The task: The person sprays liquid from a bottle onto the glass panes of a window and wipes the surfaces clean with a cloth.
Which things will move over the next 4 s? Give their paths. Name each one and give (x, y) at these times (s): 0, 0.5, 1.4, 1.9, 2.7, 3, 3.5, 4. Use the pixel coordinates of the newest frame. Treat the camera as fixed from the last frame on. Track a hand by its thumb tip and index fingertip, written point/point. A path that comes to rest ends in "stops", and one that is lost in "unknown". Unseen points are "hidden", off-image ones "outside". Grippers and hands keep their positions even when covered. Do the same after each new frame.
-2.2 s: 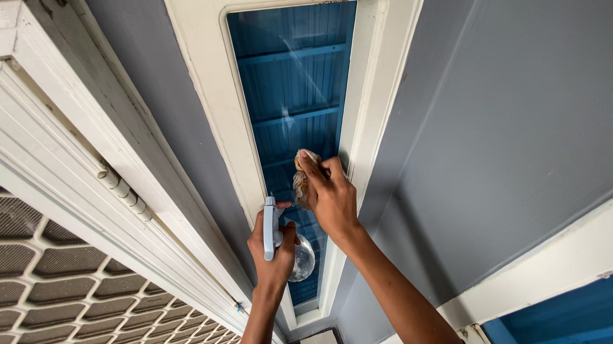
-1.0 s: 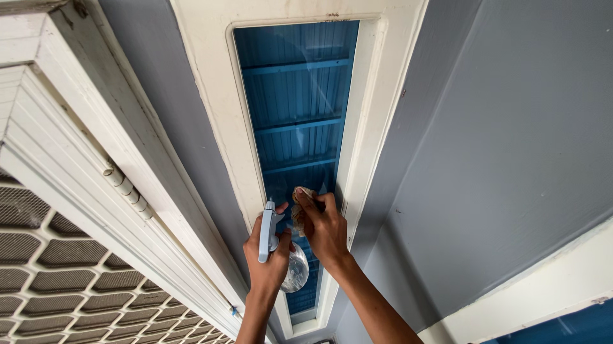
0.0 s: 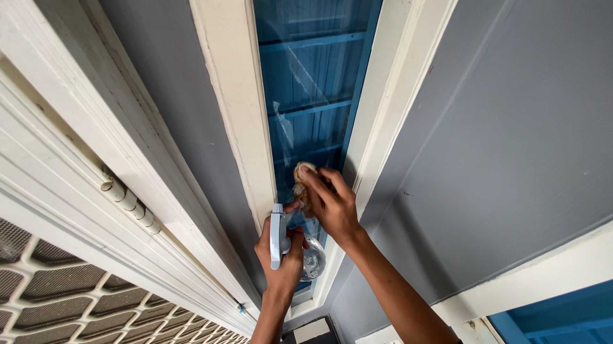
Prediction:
yellow and white checked cloth: (302, 184) (287, 174) (316, 186) (317, 179) (322, 193) (308, 199) (303, 231) (318, 217)
left hand: (297, 231)/(294, 204) (296, 233)/(288, 209) (294, 229)/(290, 210) (296, 232)/(292, 210) (295, 234)/(294, 213) (300, 237)/(298, 218) (298, 239)/(295, 222) (301, 242)/(300, 225)
right hand: (310, 183)/(305, 167) (293, 180)/(293, 161) (320, 192)/(317, 182) (319, 183)/(322, 171) (326, 193)/(327, 183) (312, 208)/(315, 194) (307, 234)/(307, 225) (329, 213)/(334, 203)

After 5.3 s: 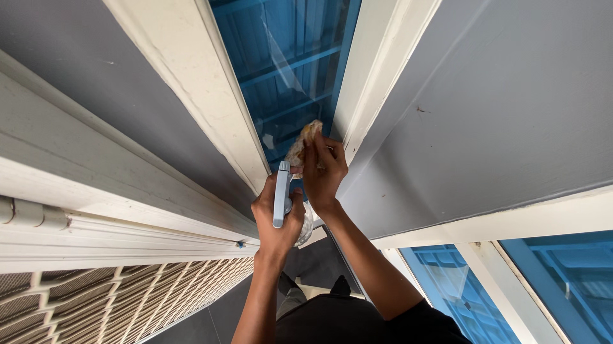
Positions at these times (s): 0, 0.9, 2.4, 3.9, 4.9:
clear spray bottle with pale blue trigger head: (286, 204) (281, 206) (283, 215) (281, 212) (305, 218)
yellow and white checked cloth: (302, 146) (305, 165) (299, 151) (304, 104) (316, 175)
left hand: (296, 190)/(295, 169) (291, 192)/(288, 172) (293, 200)/(292, 182) (291, 197)/(289, 177) (314, 220)/(325, 193)
right hand: (311, 144)/(314, 129) (316, 158)/(324, 145) (313, 139)/(322, 122) (309, 110)/(316, 86) (333, 183)/(328, 164)

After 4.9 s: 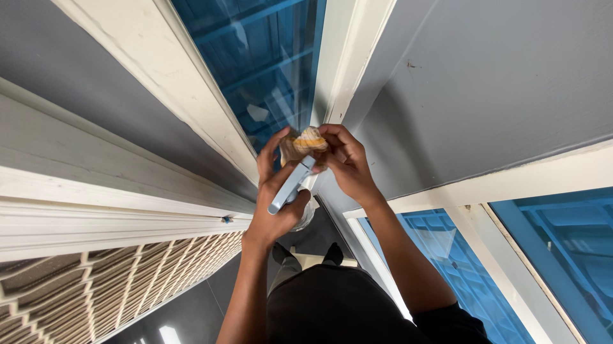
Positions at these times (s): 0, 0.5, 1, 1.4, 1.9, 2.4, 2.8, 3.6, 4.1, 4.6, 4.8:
clear spray bottle with pale blue trigger head: (292, 191) (317, 198) (343, 207) (368, 212) (376, 233) (367, 233) (359, 229) (366, 240) (385, 246) (400, 243) (402, 243)
yellow and white checked cloth: (304, 144) (316, 160) (332, 169) (354, 180) (316, 195) (310, 206) (311, 208) (309, 207) (311, 195) (310, 170) (313, 172)
left hand: (302, 193)/(314, 164) (326, 198)/(331, 167) (369, 207)/(350, 175) (407, 238)/(374, 184) (339, 220)/(328, 207) (304, 220)/(310, 220) (305, 222)/(312, 222) (306, 222)/(308, 217) (315, 208)/(313, 202) (313, 179)/(305, 170) (325, 177)/(305, 171)
right hand: (322, 153)/(316, 132) (341, 176)/(349, 150) (320, 243)/(334, 193) (339, 226)/(368, 195) (353, 226)/(366, 198) (354, 226)/(355, 197) (347, 226)/(345, 206) (356, 239)/(352, 222) (373, 246)/(369, 221) (388, 242)/(382, 218) (390, 241)/(384, 219)

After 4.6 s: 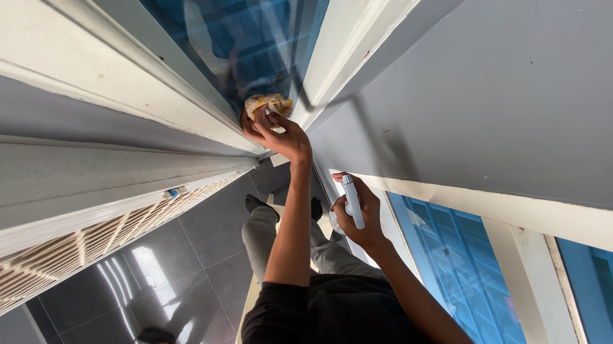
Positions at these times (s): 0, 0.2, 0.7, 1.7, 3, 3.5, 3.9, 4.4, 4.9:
clear spray bottle with pale blue trigger head: (349, 207) (351, 208) (354, 207) (349, 200) (350, 196) (345, 195) (351, 193) stops
yellow and white checked cloth: (268, 107) (271, 110) (267, 106) (276, 105) (276, 114) (277, 118) (277, 96) (280, 106) (277, 118)
left hand: (270, 118)/(261, 105) (285, 118)/(261, 108) (276, 108)/(250, 111) (272, 116)/(265, 95) (270, 115)/(251, 106) (260, 121)/(258, 120) (260, 103)/(244, 94) (256, 110)/(247, 99) (255, 118)/(253, 110)
right hand: (338, 204)/(337, 178) (340, 203)/(339, 180) (342, 197)/(343, 176) (336, 189)/(339, 168) (337, 183)/(341, 165) (332, 181)/(336, 163) (338, 181)/(341, 163) stops

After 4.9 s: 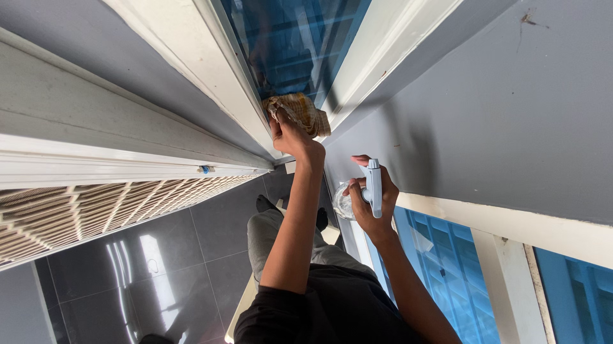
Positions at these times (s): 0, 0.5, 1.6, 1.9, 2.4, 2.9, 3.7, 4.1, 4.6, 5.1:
clear spray bottle with pale blue trigger head: (365, 195) (370, 199) (378, 197) (374, 193) (372, 191) (366, 189) (368, 189) stops
yellow and white checked cloth: (299, 114) (296, 90) (297, 107) (302, 87) (307, 103) (298, 117) (297, 127) (300, 131) (307, 117) (304, 127)
left hand: (278, 111)/(277, 103) (278, 89)/(276, 78) (305, 111)/(299, 95) (303, 96)/(296, 77) (312, 109)/(310, 95) (299, 123)/(293, 108) (289, 128)/(279, 118) (285, 130)/(277, 126) (299, 117)/(292, 112) (289, 126)/(279, 124)
right hand: (352, 178)/(358, 162) (358, 182)/(363, 165) (364, 180)/(371, 164) (361, 178)/(369, 160) (359, 180)/(362, 161) (352, 176)/(355, 158) (352, 176)/(356, 158) stops

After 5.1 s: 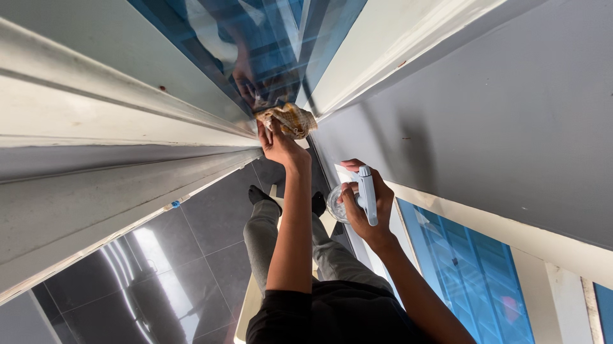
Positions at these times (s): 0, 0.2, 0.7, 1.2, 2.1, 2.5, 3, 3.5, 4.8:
clear spray bottle with pale blue trigger head: (361, 201) (361, 200) (362, 199) (354, 201) (353, 192) (348, 194) (343, 187) (341, 191) (359, 196)
yellow and white checked cloth: (289, 120) (287, 121) (285, 120) (286, 127) (277, 102) (289, 102) (291, 101) (288, 97) (274, 79)
left hand: (273, 121)/(262, 117) (268, 125)/(263, 123) (270, 124)/(265, 117) (273, 128)/(265, 123) (253, 97)/(255, 92) (271, 96)/(269, 91) (273, 94)/(272, 89) (271, 90)/(270, 84) (251, 67)/(248, 53)
right hand: (343, 185)/(349, 168) (343, 184)/(349, 168) (344, 183)/(351, 167) (336, 184)/(342, 168) (339, 175)/(342, 160) (334, 177)/(337, 160) (332, 171)/(333, 155) (331, 176)/(332, 161) (348, 179)/(351, 161)

